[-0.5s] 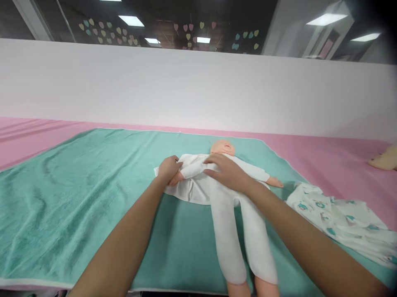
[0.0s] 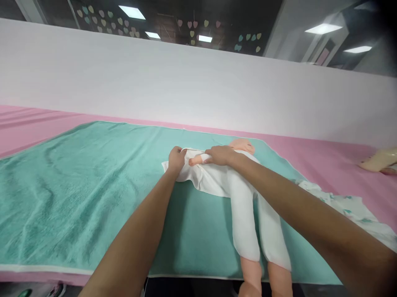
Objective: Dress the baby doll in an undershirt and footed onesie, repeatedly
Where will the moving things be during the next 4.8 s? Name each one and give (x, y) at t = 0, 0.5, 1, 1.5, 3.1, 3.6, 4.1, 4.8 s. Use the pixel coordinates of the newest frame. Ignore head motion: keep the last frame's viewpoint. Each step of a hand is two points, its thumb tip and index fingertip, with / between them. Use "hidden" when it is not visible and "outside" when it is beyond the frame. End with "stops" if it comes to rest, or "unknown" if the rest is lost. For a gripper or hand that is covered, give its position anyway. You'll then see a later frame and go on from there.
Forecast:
baby doll with white cloth body: (247, 183) (245, 182) (244, 184) (243, 180) (221, 177) (222, 176) (224, 178) hidden
white undershirt with teal print: (211, 177) (209, 173) (210, 173) (210, 172) (204, 171) (208, 174) (216, 170) (226, 167)
left hand: (185, 150)/(184, 153) (202, 147)/(204, 151) (206, 151)/(208, 152) (209, 153)/(208, 155) (201, 152)/(203, 151) (218, 155)/(212, 150) (224, 147)/(222, 139) (234, 191)/(231, 195)
right hand: (203, 161)/(206, 158) (205, 158)/(205, 153) (225, 153)/(224, 153) (256, 170)/(249, 169) (237, 168)/(231, 163) stops

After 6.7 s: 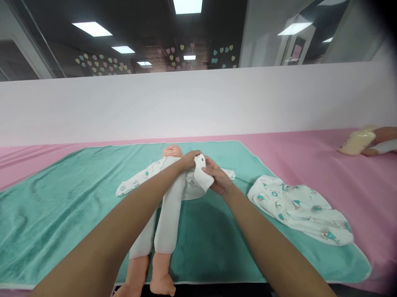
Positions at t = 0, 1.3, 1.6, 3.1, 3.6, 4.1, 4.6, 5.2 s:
white undershirt with teal print: (191, 178) (167, 172) (168, 170) (174, 181) stops
left hand: (199, 161)/(201, 159) (152, 193)/(152, 181) (154, 182)/(164, 174) (167, 158)/(170, 158) (169, 158)/(171, 160) (168, 158)/(171, 159) stops
right hand: (203, 168)/(200, 158) (176, 186)/(180, 191) (175, 188)/(179, 191) unknown

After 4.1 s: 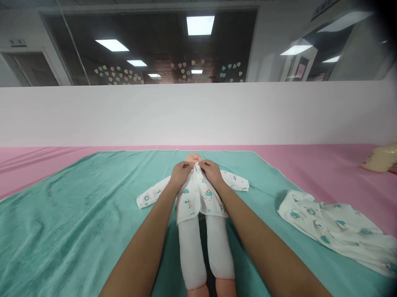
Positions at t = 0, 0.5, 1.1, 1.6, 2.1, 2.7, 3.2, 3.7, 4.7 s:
left hand: (193, 166)/(194, 167) (195, 166)/(194, 165) (194, 164)/(193, 164) (193, 170)/(191, 163) (195, 169)/(193, 166) (192, 169)/(194, 168) (190, 167)/(194, 165) (189, 171)/(192, 170) (196, 181)/(196, 174)
right hand: (200, 164)/(198, 167) (198, 164)/(195, 166) (193, 169)/(193, 166) (194, 169)/(195, 165) (195, 169)/(194, 169) (194, 168)/(195, 170) (196, 167)/(194, 170) (195, 169)/(198, 172) (199, 177)/(198, 181)

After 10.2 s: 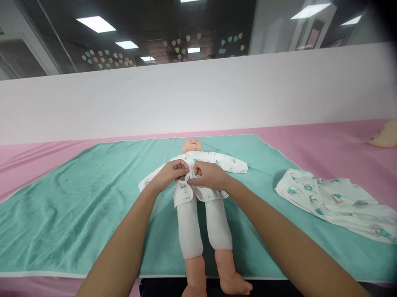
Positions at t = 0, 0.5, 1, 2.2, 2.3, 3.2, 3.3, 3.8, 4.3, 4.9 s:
left hand: (189, 171)/(188, 172) (192, 176)/(190, 177) (192, 179)/(192, 179) (195, 176)/(194, 177) (195, 178)/(193, 179) (195, 174)/(192, 174) stops
right hand: (190, 181)/(199, 175) (191, 178)/(195, 177) (195, 174)/(200, 177) stops

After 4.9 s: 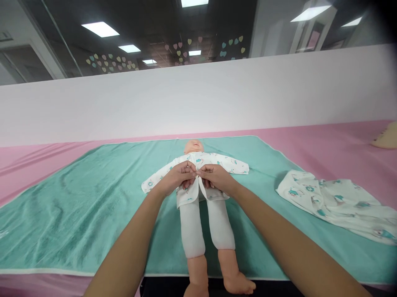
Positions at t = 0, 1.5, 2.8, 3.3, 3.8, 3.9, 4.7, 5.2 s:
left hand: (198, 174)/(196, 172) (196, 175)/(193, 177) (197, 174)/(194, 174) (199, 174)/(195, 176) (199, 174)/(195, 175) (199, 174)/(195, 175) (198, 167)/(198, 163) (196, 165)/(197, 163)
right hand: (197, 172)/(200, 178) (199, 175)/(197, 173) (197, 178)/(199, 173) (196, 179)/(199, 174) (196, 180)/(201, 176) (196, 180)/(201, 176) (204, 171)/(204, 167) (207, 167)/(207, 165)

